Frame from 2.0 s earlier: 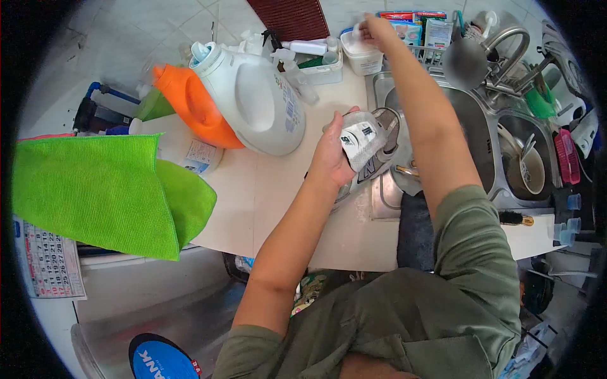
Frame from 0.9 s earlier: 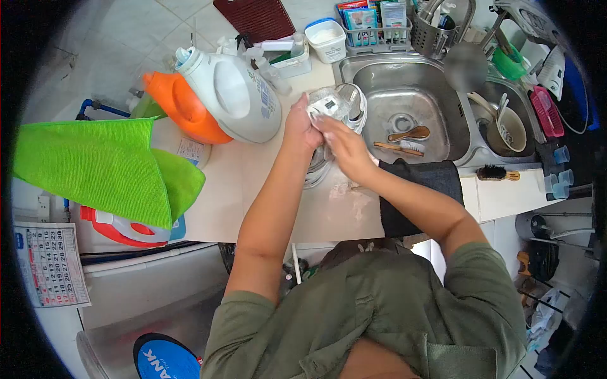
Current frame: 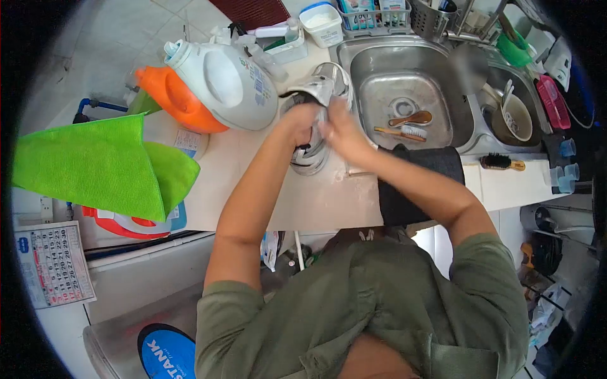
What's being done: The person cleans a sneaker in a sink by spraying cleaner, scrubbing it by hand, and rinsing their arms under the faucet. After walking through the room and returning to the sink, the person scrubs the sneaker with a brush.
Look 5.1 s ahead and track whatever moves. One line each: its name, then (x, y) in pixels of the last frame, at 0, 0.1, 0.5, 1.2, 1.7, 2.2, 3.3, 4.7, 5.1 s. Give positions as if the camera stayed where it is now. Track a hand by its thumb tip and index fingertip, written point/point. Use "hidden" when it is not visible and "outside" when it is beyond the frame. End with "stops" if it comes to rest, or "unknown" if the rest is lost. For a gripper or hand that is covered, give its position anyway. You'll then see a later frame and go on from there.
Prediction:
white and grey sneaker: (320, 109) (322, 107) (329, 110) (325, 113) (344, 92) (380, 75) (386, 77) (364, 70) (386, 80)
left hand: (331, 101)/(334, 101) (328, 99)/(335, 101) (312, 81)/(334, 85) (318, 148)/(321, 117) (341, 87)/(343, 81) (380, 62)/(390, 60) (377, 86)/(399, 76) (356, 55)/(380, 55) (367, 57)/(395, 57)
right hand: (323, 123)/(326, 98) (317, 135)/(323, 109) (337, 123)/(330, 111) (295, 9)/(312, 15) (377, 86)/(369, 76) (430, 132)/(437, 112) (463, 44)/(441, 46) (407, 103)/(415, 74) (424, 67)/(428, 73)

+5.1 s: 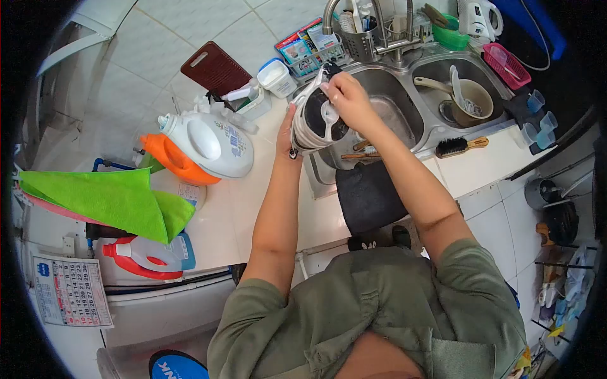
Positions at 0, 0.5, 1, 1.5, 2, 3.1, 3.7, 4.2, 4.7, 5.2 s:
white and grey sneaker: (318, 112) (334, 115) (331, 120) (316, 138) (332, 109) (279, 132) (282, 136) stops
left hand: (289, 101)/(312, 92) (314, 96)/(327, 99) (326, 116)/(331, 116) (306, 127)/(293, 135) (320, 111)/(309, 123) (284, 159)/(275, 157) (335, 128)/(345, 130) (330, 96)/(346, 95) (336, 123)/(345, 121) (331, 78)/(347, 82)
right hand: (321, 92)/(331, 95) (328, 91)/(328, 76) (323, 89)/(327, 72) (308, 103)/(316, 91) (354, 60)/(330, 61) (346, 137)/(341, 125) (358, 114)/(356, 122) (337, 95)/(342, 96) (355, 107)/(350, 114) (338, 90)/(344, 95)

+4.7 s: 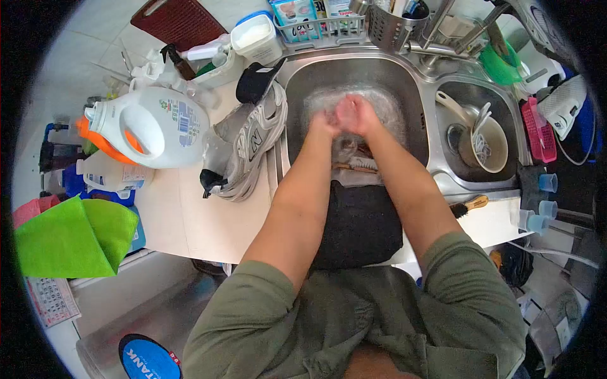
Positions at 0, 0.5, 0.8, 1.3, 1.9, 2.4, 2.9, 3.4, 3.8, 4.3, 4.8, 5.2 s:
left hand: (321, 110)/(332, 109) (334, 67)/(354, 76) (340, 84)/(344, 87) (333, 105)/(341, 101) (371, 104)/(371, 98) (363, 45)/(367, 50) (356, 32)/(370, 43) (357, 43)/(365, 54) (369, 56)/(369, 62) (366, 57)/(362, 57) (351, 64)/(355, 71) (337, 37)/(358, 49)
right hand: (352, 97)/(342, 103) (338, 82)/(343, 87) (336, 104)/(338, 98) (353, 94)/(345, 98) (342, 63)/(343, 78) (405, 29)/(408, 33) (337, 31)/(335, 40) (341, 57)/(342, 57) (328, 50)/(330, 49) (311, 68)/(337, 52) (342, 52)/(337, 55) (331, 48)/(320, 52)

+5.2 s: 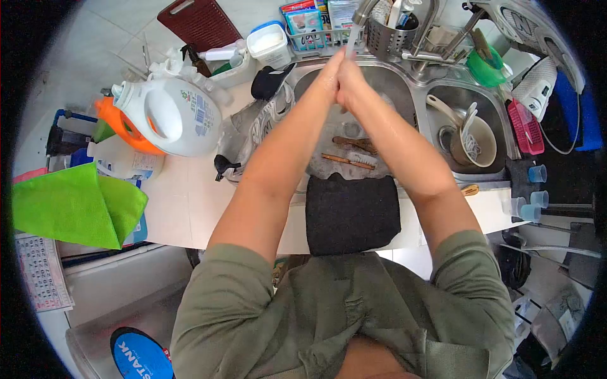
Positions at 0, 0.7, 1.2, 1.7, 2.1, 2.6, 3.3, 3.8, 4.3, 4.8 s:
green microfiber towel: (78, 206) (78, 206) (78, 206) (78, 206) (78, 206) (78, 206) (78, 206) (55, 269) (27, 215) (46, 263)
metal faucet lever: (420, 57) (420, 57) (407, 48) (408, 42) (421, 58) stops
left hand: (341, 44)/(358, 55) (339, 59)/(347, 63) (379, 41)/(375, 49) (355, 79)/(344, 79) (352, 144)/(354, 131) (345, 144)/(348, 129) (88, 185)/(55, 187) (86, 318)/(55, 279) (31, 214)/(37, 183) unknown
right hand: (335, 55)/(324, 59) (330, 41)/(327, 47) (394, 41)/(397, 46) (403, 41)/(398, 36) (376, 121)/(366, 105) (377, 126)/(382, 121) (213, 162)/(213, 142) unknown

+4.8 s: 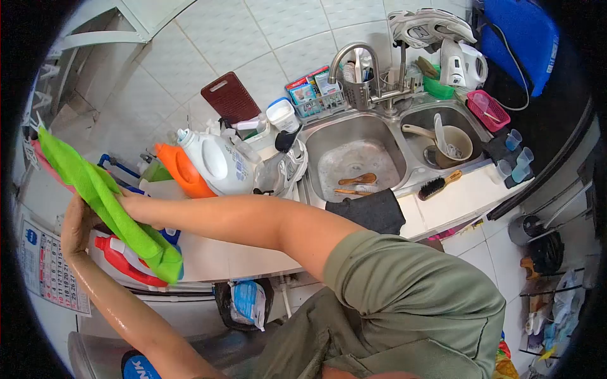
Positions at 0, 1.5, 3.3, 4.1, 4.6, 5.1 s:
green microfiber towel: (109, 204) (112, 160) hidden hidden hidden hidden
left hand: (72, 194)/(91, 181) (104, 172)/(94, 166) (573, 274)/(574, 274) unknown
right hand: (102, 191)/(101, 184) (110, 156)/(118, 153) (469, 347)/(463, 348) outside unknown

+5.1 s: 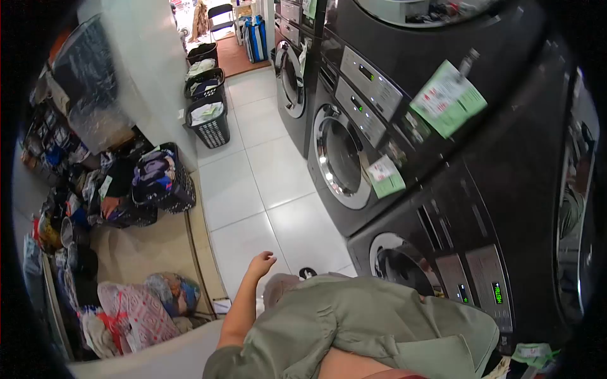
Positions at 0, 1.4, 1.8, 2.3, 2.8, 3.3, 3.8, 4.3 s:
left hand: (275, 256)/(271, 252) (228, 105)/(232, 107) (239, 147)/(246, 151) (289, 265)/(296, 266) outside outside outside unknown
right hand: (368, 281)/(371, 281) (254, 152)/(257, 161) (183, 224)/(182, 227) (203, 286)/(202, 284) (295, 377)/(293, 373) outside outside unknown

